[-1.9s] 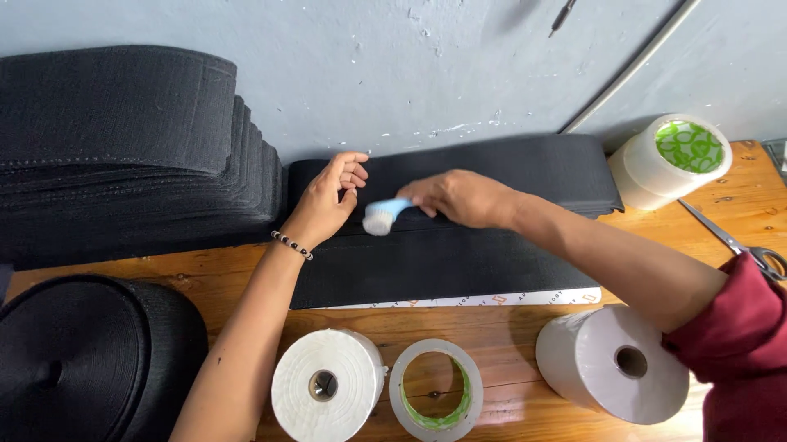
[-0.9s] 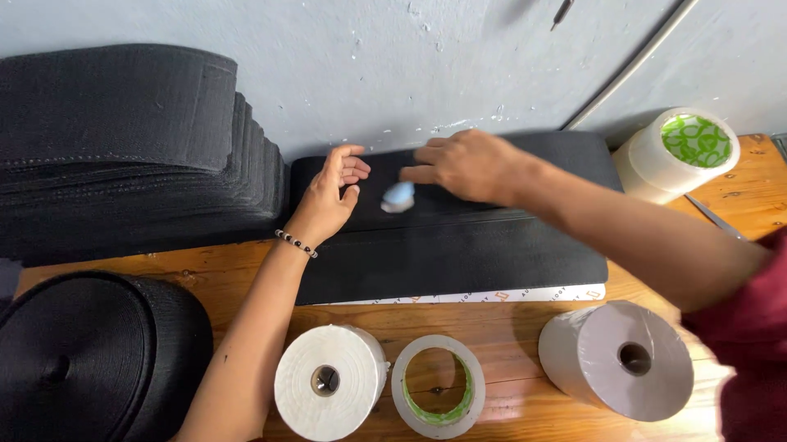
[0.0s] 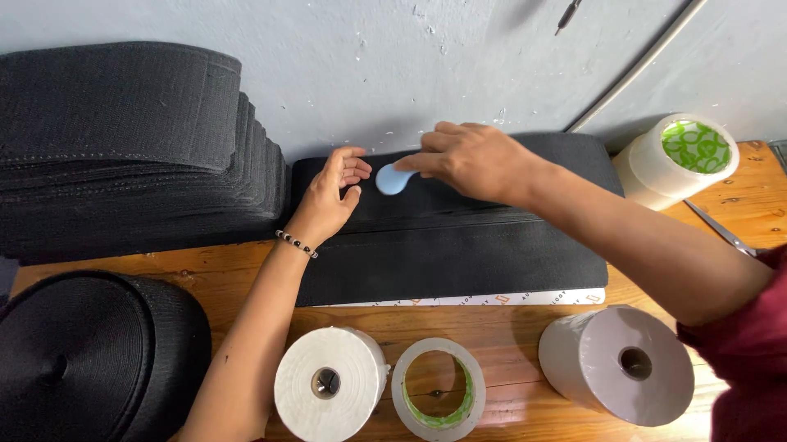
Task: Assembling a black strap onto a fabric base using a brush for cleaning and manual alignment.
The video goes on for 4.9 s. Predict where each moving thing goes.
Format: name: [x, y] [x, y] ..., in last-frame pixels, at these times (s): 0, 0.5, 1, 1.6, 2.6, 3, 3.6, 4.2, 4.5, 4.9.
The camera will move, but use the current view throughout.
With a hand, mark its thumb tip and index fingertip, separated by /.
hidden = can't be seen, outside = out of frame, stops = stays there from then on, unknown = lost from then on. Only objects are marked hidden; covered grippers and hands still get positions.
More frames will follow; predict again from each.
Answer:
light blue brush: [396, 178] [391, 161] [391, 173] [381, 186] [468, 152] stops
left hand: [356, 189]/[363, 152] [357, 190]/[364, 152] [356, 189]/[364, 153] [356, 190]/[362, 154] [364, 195]/[374, 198] [376, 196]/[376, 199] stops
right hand: [421, 175]/[405, 171] [416, 169]/[409, 165] [417, 177]/[409, 171] [406, 181]/[396, 178] [490, 162]/[478, 143] stops

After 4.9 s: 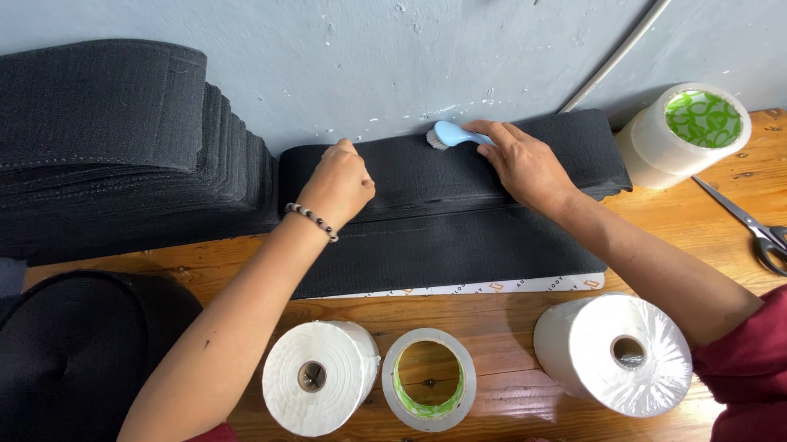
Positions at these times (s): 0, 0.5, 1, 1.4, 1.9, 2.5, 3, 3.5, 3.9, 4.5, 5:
light blue brush: [456, 135] [454, 134] [455, 133] [455, 133] [518, 88] [639, 170] [587, 228] [590, 235] [626, 119] [531, 143] [554, 136]
left hand: [366, 182]/[360, 183] [371, 186]/[365, 180] [364, 183]/[361, 185] [352, 178]/[349, 178] [374, 204]/[371, 178] [374, 206]/[367, 177] [317, 270]/[300, 243] [301, 256]/[284, 225] [420, 200]/[444, 164] [413, 206]/[441, 179] [412, 203]/[443, 178]
right hand: [477, 145]/[466, 123] [476, 145]/[465, 122] [476, 144]/[463, 123] [477, 143]/[464, 122] [540, 112]/[536, 83] [656, 199]/[659, 175] [581, 272]/[613, 233] [602, 258]/[619, 247] [652, 136]/[660, 116] [549, 154]/[543, 136] [577, 144]/[572, 127]

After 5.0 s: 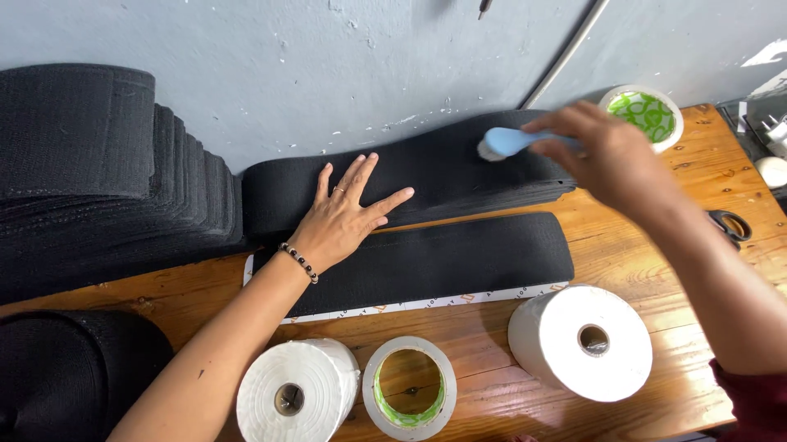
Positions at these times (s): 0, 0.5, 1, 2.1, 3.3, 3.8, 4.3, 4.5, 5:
light blue brush: [512, 142] [504, 131] [523, 184] [559, 131] [557, 137] [562, 127] [536, 261] [531, 263] [558, 246]
black fabric strap: [416, 263] [416, 263] [416, 263] [416, 263] [416, 263] [416, 263] [415, 264] [415, 268] [429, 271]
short stack of black straps: [408, 176] [408, 176] [408, 176] [413, 177] [407, 179] [404, 177] [410, 217] stops
left hand: [382, 215]/[410, 189] [382, 215]/[410, 188] [383, 216]/[406, 181] [302, 170]/[309, 162] [218, 300]/[220, 306] [274, 232]/[274, 219] [305, 328]/[306, 275] [304, 331]/[301, 280] [263, 319]/[291, 301]
right hand: [533, 150]/[527, 133] [522, 149]/[531, 139] [549, 198]/[541, 177] [539, 182]/[588, 155] [540, 186]/[588, 159] [544, 172]/[591, 144] [550, 268]/[530, 228] [535, 277]/[532, 237] [574, 255]/[578, 232]

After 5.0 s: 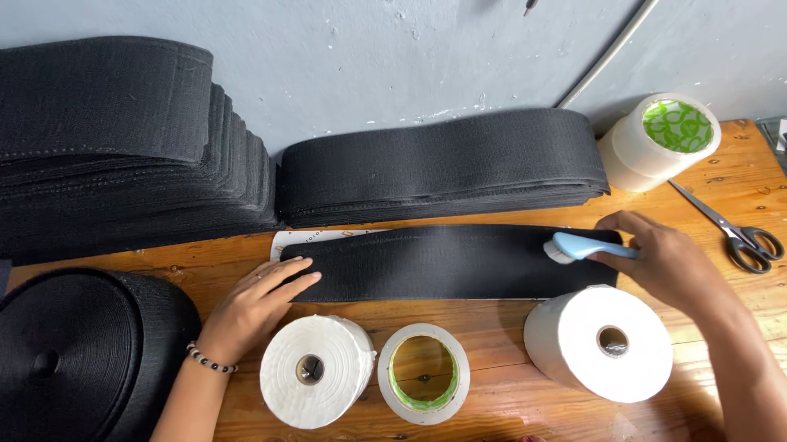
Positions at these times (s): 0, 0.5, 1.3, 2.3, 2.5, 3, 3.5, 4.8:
light blue brush: [580, 248] [683, 139] [586, 128] [550, 181] [550, 178] [549, 179] [555, 177] [603, 336]
black fabric strap: [449, 262] [475, 195] [441, 160] [433, 167] stops
plastic-wrapped white roll: [600, 341] [600, 341] [600, 341] [600, 341] [600, 341] [600, 341] [600, 341] [575, 319]
left hand: [287, 292]/[315, 276] [264, 216]/[294, 209] [294, 203]/[312, 174] [347, 211]/[353, 174] [316, 210]/[342, 173] [298, 211]/[332, 175] [388, 217]/[405, 182] [387, 209]/[397, 178]
right hand: [596, 258]/[601, 236] [670, 157]/[696, 125] [602, 131]/[592, 109] [559, 172]/[553, 151] [562, 174]/[554, 153] [558, 170]/[554, 155] [559, 174]/[558, 151] [580, 376]/[583, 305]

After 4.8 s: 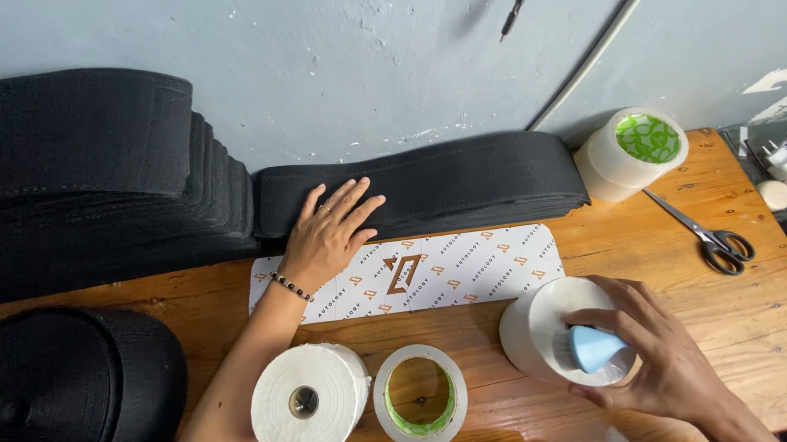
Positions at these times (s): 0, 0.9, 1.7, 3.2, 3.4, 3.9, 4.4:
light blue brush: [594, 347] [557, 125] [565, 132] [572, 127] [569, 128] [604, 146] [612, 212]
plastic-wrapped white roll: [566, 331] [533, 144] [541, 146] [547, 141] stops
left hand: [375, 230]/[384, 199] [364, 225]/[355, 191] [333, 233]/[305, 197] [334, 231]/[309, 196] [331, 230]/[309, 200] [333, 234]/[306, 199] [324, 233]/[299, 201]
right hand: [575, 389]/[572, 318] [523, 177]/[572, 117] [534, 170]/[576, 120] [534, 162]/[581, 115] [535, 165]/[580, 120] [589, 175]/[599, 121] [606, 218]/[596, 198]

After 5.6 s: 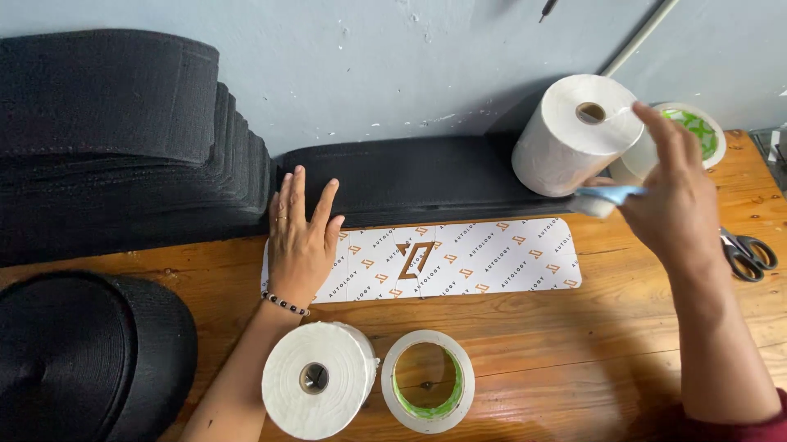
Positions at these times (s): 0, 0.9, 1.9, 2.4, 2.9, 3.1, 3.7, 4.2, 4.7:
light blue brush: [607, 196] [695, 186] [612, 303] stops
black fabric strap: [433, 174] [433, 174] [433, 174] [444, 171] [451, 171] [448, 168] [448, 168] [448, 171] [446, 176]
plastic-wrapped white roll: [575, 134] [604, 139] [520, 322] stops
left hand: [339, 216]/[334, 181] [400, 215]/[419, 182] [416, 217]/[429, 175] [414, 214]/[431, 176] [417, 216]/[432, 175] stops
right hand: [593, 188]/[638, 109] [614, 168]/[667, 131] [595, 340]/[569, 266] [629, 178]/[620, 194] [617, 178]/[626, 170] [619, 168]/[607, 161] [607, 186]/[637, 135] [585, 192]/[593, 139] [592, 202]/[573, 146]

